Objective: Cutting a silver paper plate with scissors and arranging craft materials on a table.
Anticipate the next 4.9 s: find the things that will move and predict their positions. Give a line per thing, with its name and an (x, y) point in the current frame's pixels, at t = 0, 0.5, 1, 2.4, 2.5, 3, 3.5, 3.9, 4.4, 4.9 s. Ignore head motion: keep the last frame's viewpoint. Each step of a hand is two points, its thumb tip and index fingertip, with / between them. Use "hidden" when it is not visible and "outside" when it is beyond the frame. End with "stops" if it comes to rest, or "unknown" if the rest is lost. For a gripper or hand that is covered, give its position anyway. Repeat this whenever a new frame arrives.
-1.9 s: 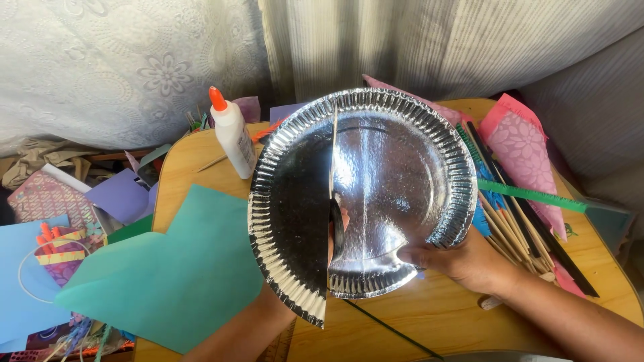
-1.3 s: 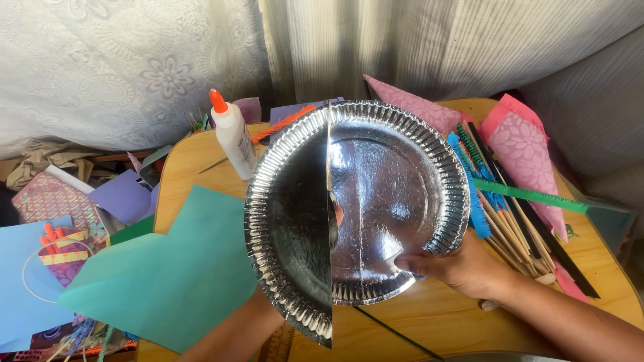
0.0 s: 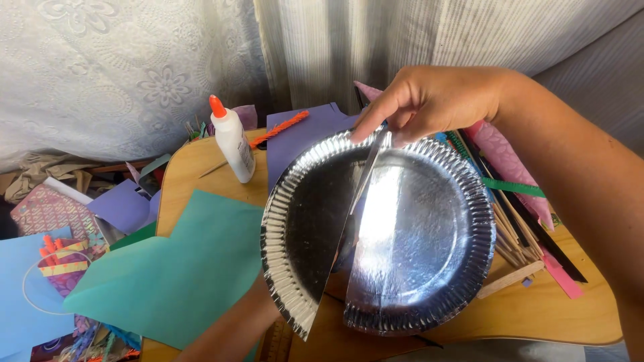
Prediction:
black-handled scissors: (352, 211) (321, 222) (270, 208) (253, 219) (261, 219) (264, 222) (259, 228) (274, 217) (260, 227) (260, 227)
smaller silver paper plate half: (307, 229) (456, 166) (449, 165) outside (629, 114) (479, 152) (426, 200) (409, 209) (390, 193) (377, 218)
larger silver paper plate half: (420, 239) (568, 198) (531, 204) hidden hidden hidden hidden hidden hidden hidden
left hand: (348, 231)/(343, 239) (307, 246)/(314, 240) (259, 235)/(253, 226) (245, 242)/(227, 228) (248, 243)/(228, 235) (255, 248)/(233, 240) (228, 239)/(225, 251) (261, 220)/(249, 228) (323, 199)/(327, 187) (319, 212)/(324, 201)
right hand: (402, 142)/(356, 139) (522, 97)/(492, 89) (524, 114)/(500, 96) outside outside (558, 159)/(568, 139) (514, 208)/(512, 183) (501, 232)/(498, 199) (486, 244)/(482, 208) (431, 301)/(417, 280)

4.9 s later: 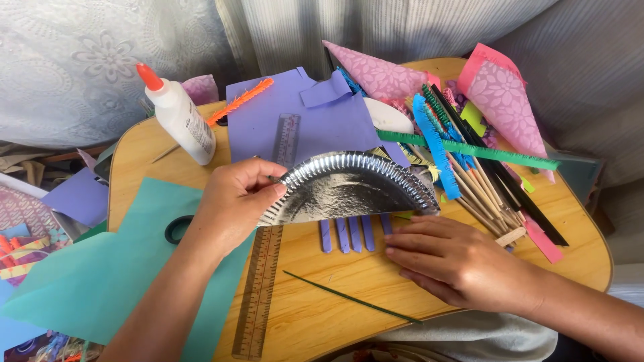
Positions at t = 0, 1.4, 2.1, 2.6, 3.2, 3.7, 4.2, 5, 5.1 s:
smaller silver paper plate half: (347, 189) (344, 216) (353, 219) (351, 218) (346, 217) (351, 215) (350, 215) (344, 216) (344, 216)
left hand: (284, 188)/(290, 175) (295, 214)/(301, 215) (287, 213)/(295, 203) (289, 216)/(296, 205) (288, 216)/(286, 219) (291, 223)/(314, 192) (314, 208)/(300, 219) (305, 215)/(303, 224) (299, 223)/(304, 226)
right hand: (403, 273)/(388, 253) (410, 224)/(390, 204) (406, 199)/(385, 192) (398, 198)/(389, 190) (394, 210)/(381, 195) (382, 232)/(381, 194) (388, 232)/(383, 198) (389, 232)/(354, 222) (395, 229)/(352, 226)

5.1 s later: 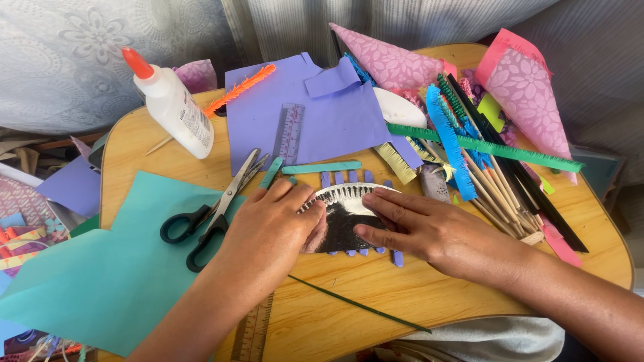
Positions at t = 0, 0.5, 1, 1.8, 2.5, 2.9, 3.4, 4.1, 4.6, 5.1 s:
black-handled scissors: (219, 208) (219, 208) (219, 208) (219, 208) (219, 208) (219, 208) (229, 206) (221, 214) (217, 213) (204, 197)
smaller silver paper plate half: (351, 217) (344, 218) (342, 221) (373, 211) (370, 213) (371, 210) (394, 202) (403, 187) (405, 187) (411, 180)
left hand: (304, 222)/(309, 226) (299, 211)/(295, 202) (301, 210)/(307, 216) (303, 209)/(313, 190) (297, 214)/(309, 197) (298, 206)/(312, 188) (220, 215)/(223, 214) (213, 249)/(200, 236) (194, 243)/(179, 242) (190, 230)/(187, 208)
right hand: (404, 231)/(360, 228) (402, 230)/(355, 236) (400, 230)/(368, 225) (415, 186)/(394, 176) (406, 185)/(387, 180) (414, 189)/(390, 177) (424, 205)/(404, 180) (436, 189)/(415, 167) (438, 187)/(417, 166) (443, 185)/(425, 158)

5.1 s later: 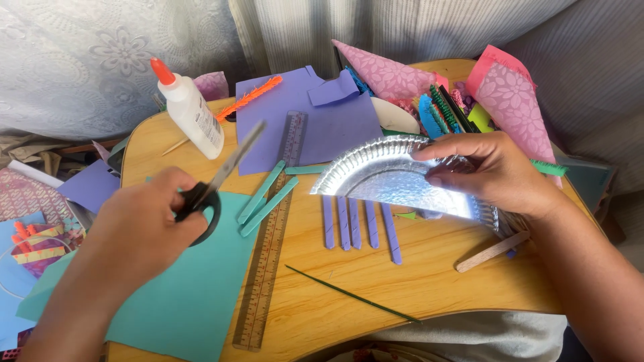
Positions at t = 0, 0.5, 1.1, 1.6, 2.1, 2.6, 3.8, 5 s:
black-handled scissors: (211, 191) (356, 220) (371, 235) (365, 230) (361, 225) (362, 222) (356, 214) (290, 177)
smaller silver paper plate half: (401, 178) (437, 136) (457, 124) (432, 137) (432, 142) (432, 142) (419, 155) (421, 157)
left hand: (197, 218)/(195, 200) (374, 245)/(367, 226) (388, 266)/(363, 261) (384, 257)/(367, 249) (379, 252)/(364, 244) (379, 249)/(371, 239) (372, 240)/(363, 233) (300, 203)/(290, 191)
right hand: (430, 182)/(413, 157) (468, 157)/(465, 115) (491, 150)/(491, 100) (469, 160)/(455, 108) (465, 166)/(451, 114) (465, 167)/(451, 114) (448, 178)/(432, 130) (441, 155)/(419, 133)

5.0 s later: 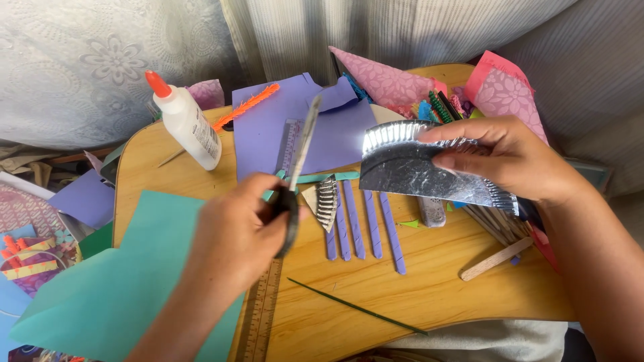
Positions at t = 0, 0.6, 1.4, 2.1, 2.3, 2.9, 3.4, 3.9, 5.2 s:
black-handled scissors: (292, 191) (228, 185) (227, 194) stops
smaller silver paper plate half: (423, 166) (425, 184) (399, 217) (379, 217) (376, 217) (372, 227) (372, 222) (371, 219) (378, 220)
small silver plate corner piece: (322, 202) (322, 202) (321, 204) (243, 218) (241, 215) (236, 208) stops
left hand: (302, 216)/(291, 204) (223, 201)/(204, 194) (323, 209)/(312, 184) (240, 190)/(249, 190) (281, 189)/(290, 180) (344, 266)/(339, 192) (339, 266)/(339, 188) (335, 262)/(336, 189) (330, 259)/(336, 189)
right hand: (442, 164)/(420, 142) (437, 162)/(415, 143) (413, 192)/(391, 181) (396, 192)/(375, 181) (394, 196)/(375, 185) (389, 224)/(373, 203) (396, 208)/(375, 199) (389, 210)/(372, 196) (403, 197)/(385, 182)

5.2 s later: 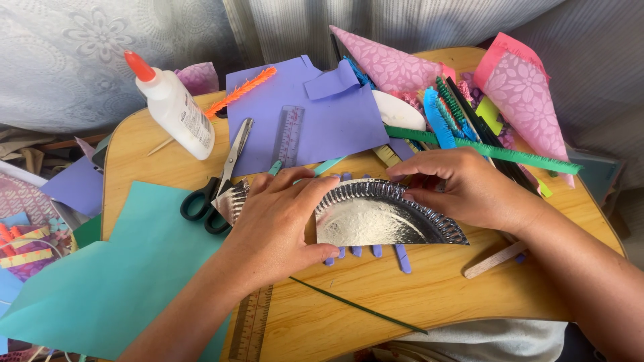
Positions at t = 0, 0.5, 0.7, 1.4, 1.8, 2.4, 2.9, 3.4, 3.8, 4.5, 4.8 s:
smaller silver paper plate half: (378, 214) (376, 211) (372, 212) (370, 214) (370, 214) (364, 215) (363, 215) (362, 216) (361, 217) (383, 163) (392, 152)
left hand: (328, 253)/(335, 181) (327, 251)/(333, 178) (326, 252)/(329, 176) (324, 254)/(330, 183) (329, 257)/(314, 220) (330, 248)/(306, 233) (325, 249)/(304, 234) (324, 250)/(303, 234) (323, 251)/(303, 236) (312, 187)/(309, 145) (313, 188)/(307, 151)
right hand: (406, 190)/(387, 174) (403, 189)/(386, 172) (400, 192)/(385, 176) (399, 195)/(385, 177) (395, 195)/(386, 188) (398, 202)/(383, 195) (393, 214)/(382, 197) (395, 231)/(382, 195) (393, 226)/(382, 201) (424, 153)/(426, 134) (435, 141)/(439, 123)

